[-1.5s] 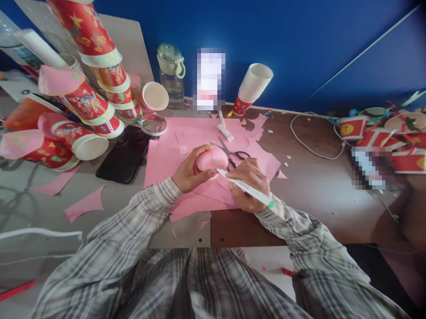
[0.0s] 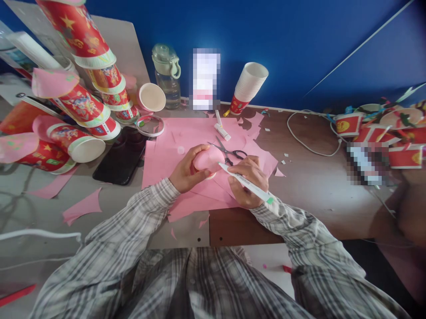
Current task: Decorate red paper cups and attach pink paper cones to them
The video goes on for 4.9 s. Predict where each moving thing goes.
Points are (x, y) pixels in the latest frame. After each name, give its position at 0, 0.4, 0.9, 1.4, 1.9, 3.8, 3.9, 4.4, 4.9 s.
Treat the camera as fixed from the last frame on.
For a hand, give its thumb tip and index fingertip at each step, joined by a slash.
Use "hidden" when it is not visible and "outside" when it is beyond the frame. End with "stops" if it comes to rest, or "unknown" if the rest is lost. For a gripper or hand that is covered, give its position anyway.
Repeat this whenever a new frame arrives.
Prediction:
white marker with green end: (246, 183) (243, 187) (246, 183) (242, 180) (252, 182) hidden (252, 170) (236, 160) (231, 159)

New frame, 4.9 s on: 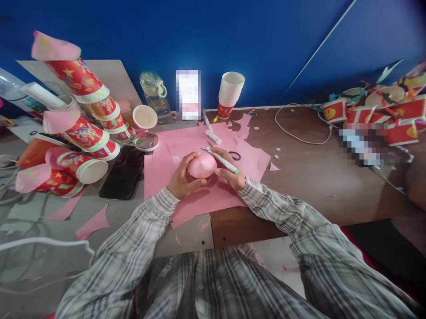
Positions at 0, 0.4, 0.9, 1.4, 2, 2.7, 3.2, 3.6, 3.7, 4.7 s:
red paper cup with pink cone top: (202, 166) (202, 168) (201, 169) (196, 165) (196, 164) (195, 165) (194, 164) (195, 165) (195, 164) (193, 162)
white marker with green end: (224, 161) (223, 167) (222, 173) (224, 173) (226, 175) (234, 167) (233, 169) stops
right hand: (209, 174)/(206, 151) (203, 181)/(204, 154) (200, 185)/(206, 157) (209, 181)/(208, 157) (211, 180)/(212, 158) (217, 169)/(220, 153) stops

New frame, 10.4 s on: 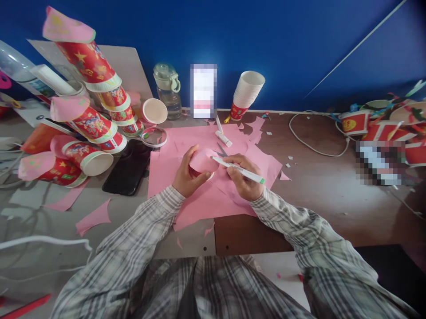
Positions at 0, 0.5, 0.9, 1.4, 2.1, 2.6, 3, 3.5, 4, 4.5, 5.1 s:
white marker with green end: (238, 169) (240, 171) (241, 175) (240, 181) (241, 178) (242, 176) (238, 176) (239, 174) (238, 180) (243, 181) (238, 177)
right hand: (223, 168)/(219, 163) (224, 169)/(219, 166) (225, 173)/(220, 169) (221, 182)/(218, 175) (223, 178)/(220, 171) (224, 175)/(222, 169) (221, 175)/(218, 168) (223, 172)/(220, 165) (220, 179)/(217, 172) (225, 180)/(221, 174) (220, 176)/(217, 170)

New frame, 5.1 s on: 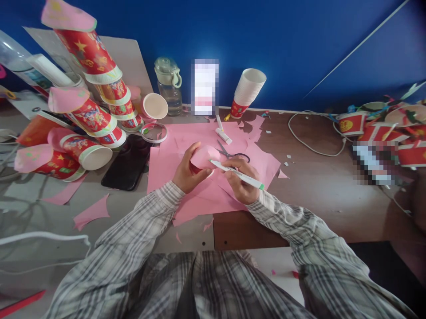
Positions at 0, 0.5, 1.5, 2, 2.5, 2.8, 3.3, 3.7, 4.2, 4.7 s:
right hand: (221, 173)/(217, 167) (223, 178)/(220, 171) (219, 180)/(216, 175) (224, 178)/(219, 171) (220, 180)/(214, 173) (218, 179)/(213, 172) (222, 180)/(216, 172) (224, 179)/(218, 172) (226, 176)/(221, 170) (228, 175)/(222, 170)

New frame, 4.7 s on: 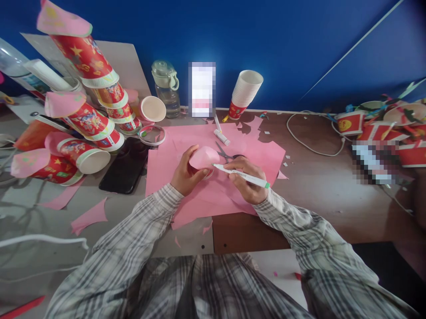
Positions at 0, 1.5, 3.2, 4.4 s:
white marker with green end: (242, 175) (232, 165) (235, 182) (232, 187)
right hand: (226, 177)/(220, 172) (213, 173)/(219, 148) (218, 182)/(217, 173) (215, 189)/(213, 180)

